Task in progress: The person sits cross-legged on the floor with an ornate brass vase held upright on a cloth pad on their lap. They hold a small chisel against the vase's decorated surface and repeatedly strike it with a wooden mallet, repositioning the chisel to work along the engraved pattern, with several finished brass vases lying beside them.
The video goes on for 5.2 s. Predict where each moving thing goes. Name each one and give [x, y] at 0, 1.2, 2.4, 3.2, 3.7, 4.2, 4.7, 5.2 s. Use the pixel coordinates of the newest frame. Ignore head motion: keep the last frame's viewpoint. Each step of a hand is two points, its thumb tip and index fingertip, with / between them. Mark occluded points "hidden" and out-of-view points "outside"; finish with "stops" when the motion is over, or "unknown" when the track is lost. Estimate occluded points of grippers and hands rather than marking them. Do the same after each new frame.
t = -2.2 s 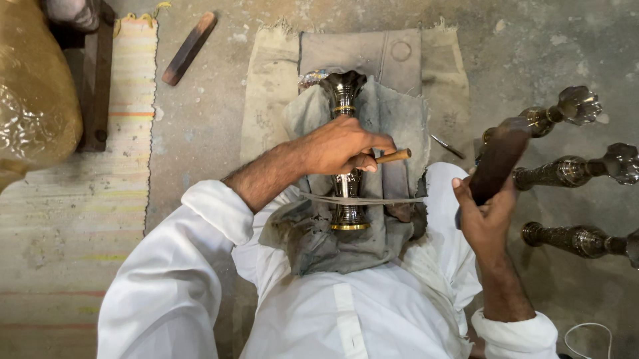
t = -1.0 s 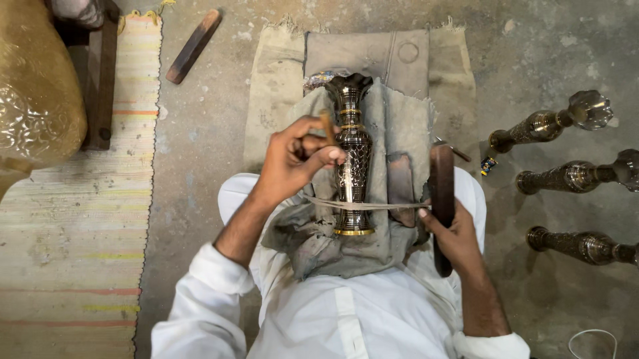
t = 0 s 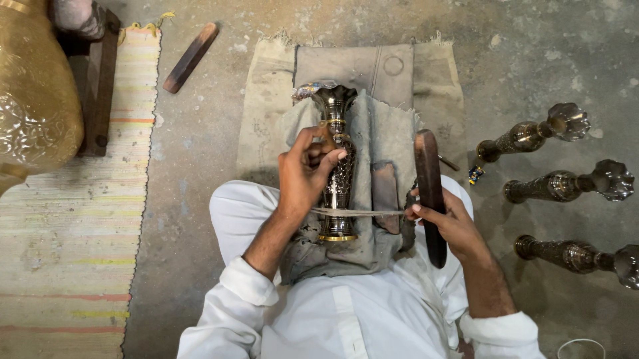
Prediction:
dark wooden mallet stick: [431, 197] [429, 80] [451, 84] [454, 91] [434, 110] [437, 88] stops
small wooden-handled chisel: [327, 142] [332, 142] [336, 144] [334, 143] [333, 139] [340, 139] stops
right hand: [416, 206]/[413, 195] [429, 94]/[417, 76] [434, 96]/[430, 80] [445, 105]/[436, 86] [417, 124]/[424, 106] [425, 98]/[430, 85] [438, 98]/[431, 81] [439, 102]/[433, 86]

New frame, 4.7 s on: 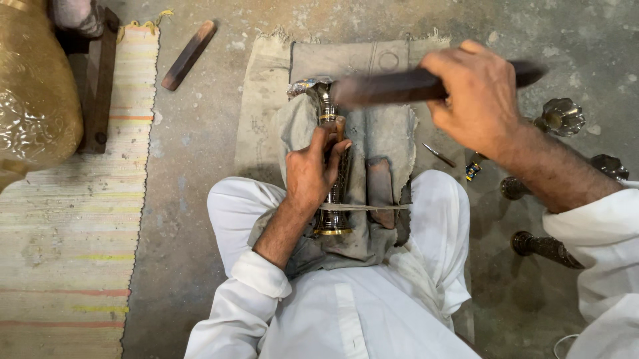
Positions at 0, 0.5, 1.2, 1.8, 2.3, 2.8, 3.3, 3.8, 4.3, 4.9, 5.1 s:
dark wooden mallet stick: [439, 84] [439, 80] [456, 83] [447, 85] [450, 86] [452, 88] [443, 86] [461, 68] [438, 106] [440, 88] [437, 98]
small wooden-handled chisel: [338, 133] [340, 133] [341, 134] [336, 137] [338, 138] [340, 138] [341, 137] [343, 137] [321, 133] [340, 131] [343, 128]
left hand: [346, 143]/[333, 128] [346, 142]/[333, 126] [347, 142]/[335, 122] [343, 147]/[331, 127] [345, 147]/[332, 127] [348, 148]/[335, 127] [348, 148]/[337, 125] [347, 150]/[338, 126] [330, 143]/[317, 120] [345, 145]/[336, 122] [348, 142]/[337, 119]
right hand: [437, 93]/[430, 75] [439, 97]/[432, 80] [437, 90]/[435, 77] [436, 92]/[430, 80] [436, 97]/[429, 78] [438, 97]/[434, 81] [427, 93]/[439, 75] [439, 92]/[446, 80] [417, 128]/[428, 114] [422, 104]/[430, 90] [432, 105]/[429, 88]

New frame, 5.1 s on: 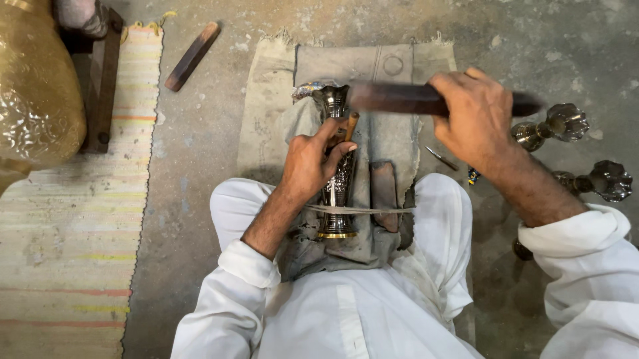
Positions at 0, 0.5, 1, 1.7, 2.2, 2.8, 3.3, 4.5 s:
dark wooden mallet stick: [444, 101] [455, 110] [364, 242] [432, 158] [454, 105] [454, 96] [455, 86] [451, 90]
small wooden-handled chisel: [349, 131] [338, 134] [332, 187] [349, 117] [354, 124] [356, 123] stops
left hand: [355, 144]/[344, 121] [345, 142]/[337, 119] [344, 191]/[333, 181] [356, 132]/[347, 103] [359, 135]/[350, 110] [359, 136]/[350, 112] [360, 136]/[353, 113] [362, 133]/[356, 110]
right hand: [439, 108]/[436, 91] [446, 126]/[437, 102] [359, 245]/[361, 230] [408, 171]/[413, 166] [442, 106]/[440, 92] [443, 102]/[444, 87] [436, 97]/[451, 83] [435, 98]/[449, 91]

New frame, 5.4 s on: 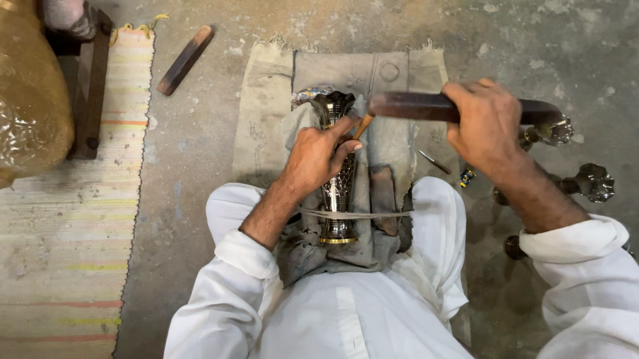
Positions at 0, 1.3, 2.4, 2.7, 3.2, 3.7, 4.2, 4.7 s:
dark wooden mallet stick: [464, 110] [452, 114] [454, 112] [461, 126] [452, 127] [455, 117] [446, 106] [454, 102]
small wooden-handled chisel: [360, 130] [357, 131] [360, 133] [360, 133] [346, 135] [350, 136] stops
left hand: [360, 143]/[355, 119] [357, 147]/[355, 118] [361, 148]/[362, 123] [357, 147]/[360, 122] [348, 151]/[351, 123] stops
right hand: [455, 115]/[448, 97] [441, 120]/[453, 111] [443, 127]/[458, 120] [451, 128]/[452, 114] [440, 139]/[452, 129] [440, 123]/[437, 103] [430, 116]/[439, 102] [434, 116]/[451, 101]

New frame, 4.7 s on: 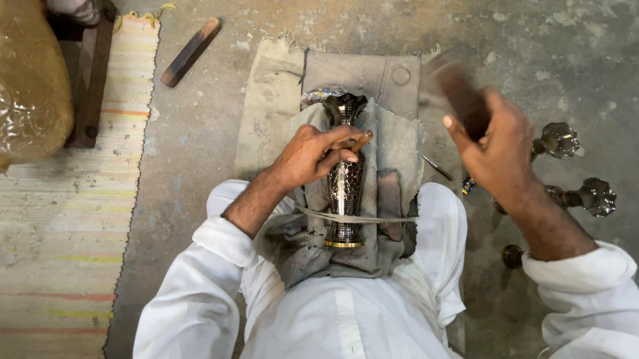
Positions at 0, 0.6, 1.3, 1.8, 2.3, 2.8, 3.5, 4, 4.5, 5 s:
dark wooden mallet stick: [472, 112] [466, 118] [426, 201] [427, 219] [425, 209] [469, 161] [471, 169] [475, 177] [505, 176] [481, 188]
small wooden-handled chisel: [358, 144] [355, 138] [319, 143] [374, 145] [369, 158] [375, 155] [378, 160] [378, 164] [379, 166] [384, 163]
left hand: [353, 156]/[359, 133] [354, 152]/[357, 127] [330, 160]/[325, 137] [372, 163]/[381, 135] [364, 174]/[372, 144] [371, 171]/[379, 144] [372, 177]/[381, 148] [372, 180]/[383, 155] [371, 181]/[384, 158] [377, 181]/[387, 150]
right hand: [449, 125]/[468, 110] [461, 124]/[466, 108] [406, 208]/[412, 203] [409, 222]/[408, 210] [407, 219]/[415, 210] [454, 171]/[472, 151] [461, 172]/[472, 158] [471, 187]/[479, 162] [474, 188]/[493, 177] [466, 198]/[482, 183]

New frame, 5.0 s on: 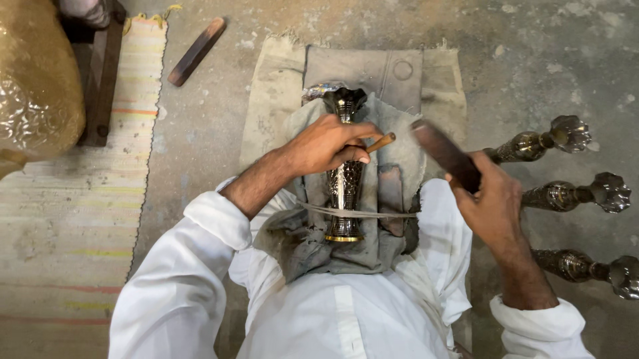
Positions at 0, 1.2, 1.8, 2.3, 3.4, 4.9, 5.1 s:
dark wooden mallet stick: [461, 170] [428, 217] [463, 198] [467, 202] [474, 205] [457, 217] [435, 210]
small wooden-handled chisel: [375, 147] [382, 156] [384, 159] [386, 162] [384, 168] [382, 153] [386, 149]
left hand: [370, 162]/[378, 136] [374, 171]/[387, 147] [374, 173]/[389, 152] [377, 178]/[389, 155] [374, 181]/[390, 162] [374, 168]/[388, 150] [379, 166]/[389, 141]
right hand: [449, 178]/[463, 165] [412, 227]/[415, 213] [447, 205]/[472, 182] [458, 210]/[472, 179] [466, 213]/[481, 187] [451, 224]/[452, 194] [419, 226]/[429, 213]

